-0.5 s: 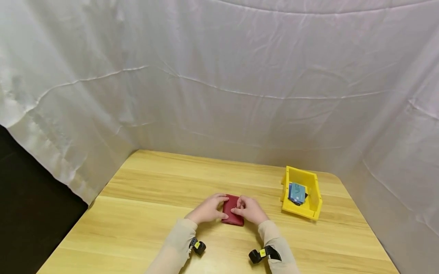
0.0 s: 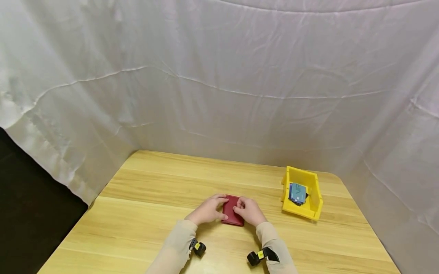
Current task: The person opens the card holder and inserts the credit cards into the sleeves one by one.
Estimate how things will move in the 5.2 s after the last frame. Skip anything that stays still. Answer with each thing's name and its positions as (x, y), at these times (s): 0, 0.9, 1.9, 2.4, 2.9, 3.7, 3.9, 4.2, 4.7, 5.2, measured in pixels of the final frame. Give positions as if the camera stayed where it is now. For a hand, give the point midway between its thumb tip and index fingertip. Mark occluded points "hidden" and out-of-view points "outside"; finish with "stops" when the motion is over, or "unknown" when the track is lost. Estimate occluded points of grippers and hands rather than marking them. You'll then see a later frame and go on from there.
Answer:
left hand: (230, 207) (229, 208) (229, 208) (229, 208) (231, 207) (240, 211) (241, 208) (237, 203) (225, 202) (210, 200)
right hand: (237, 209) (249, 207) (248, 208) (245, 212) (244, 212) unknown

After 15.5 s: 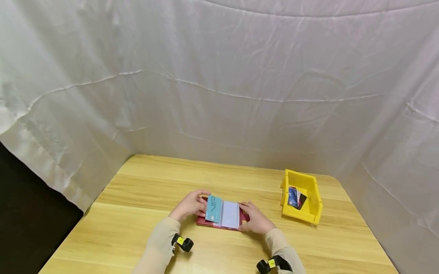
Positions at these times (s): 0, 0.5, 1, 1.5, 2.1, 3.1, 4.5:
light blue VIP card: (214, 209) (216, 210) (218, 212) (222, 213) (226, 214) (229, 212) (211, 210)
left hand: (210, 202) (212, 204) (213, 205) (216, 205) (222, 207) (230, 213) (211, 212)

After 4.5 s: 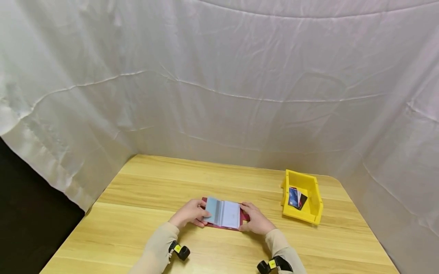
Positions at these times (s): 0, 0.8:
left hand: (212, 212) (206, 201)

